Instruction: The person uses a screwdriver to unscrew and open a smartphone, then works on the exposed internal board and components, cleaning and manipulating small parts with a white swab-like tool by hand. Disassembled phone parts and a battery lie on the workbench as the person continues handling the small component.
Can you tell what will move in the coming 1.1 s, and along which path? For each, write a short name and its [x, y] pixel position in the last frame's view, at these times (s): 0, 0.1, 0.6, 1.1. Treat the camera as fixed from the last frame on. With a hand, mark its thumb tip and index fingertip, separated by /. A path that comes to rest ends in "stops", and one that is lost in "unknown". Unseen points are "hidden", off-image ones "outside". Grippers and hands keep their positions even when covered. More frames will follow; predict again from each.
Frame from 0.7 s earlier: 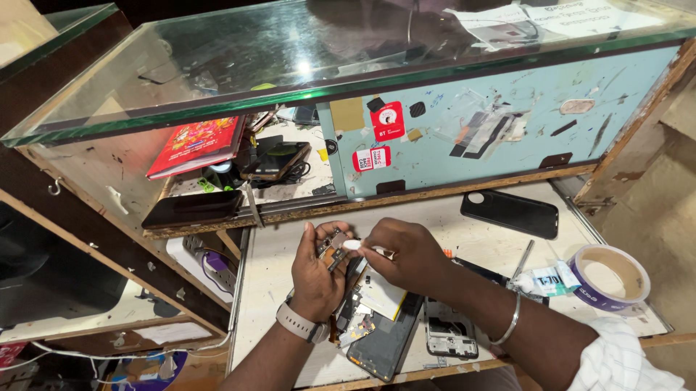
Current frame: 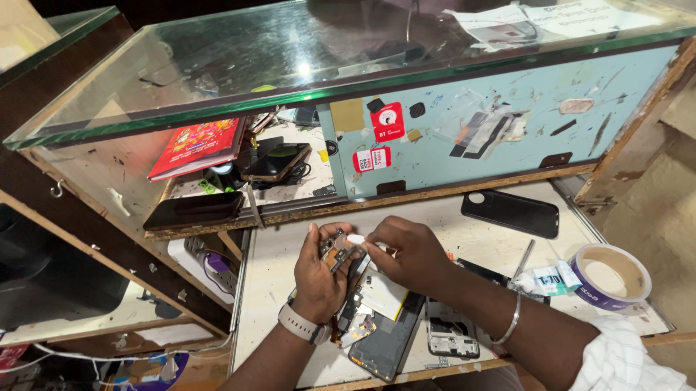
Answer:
white cotton swab: [357, 240] [352, 255] stops
left hand: [308, 227]/[342, 229] [307, 227]/[342, 229] [309, 230]/[339, 230] [329, 226]/[343, 222]

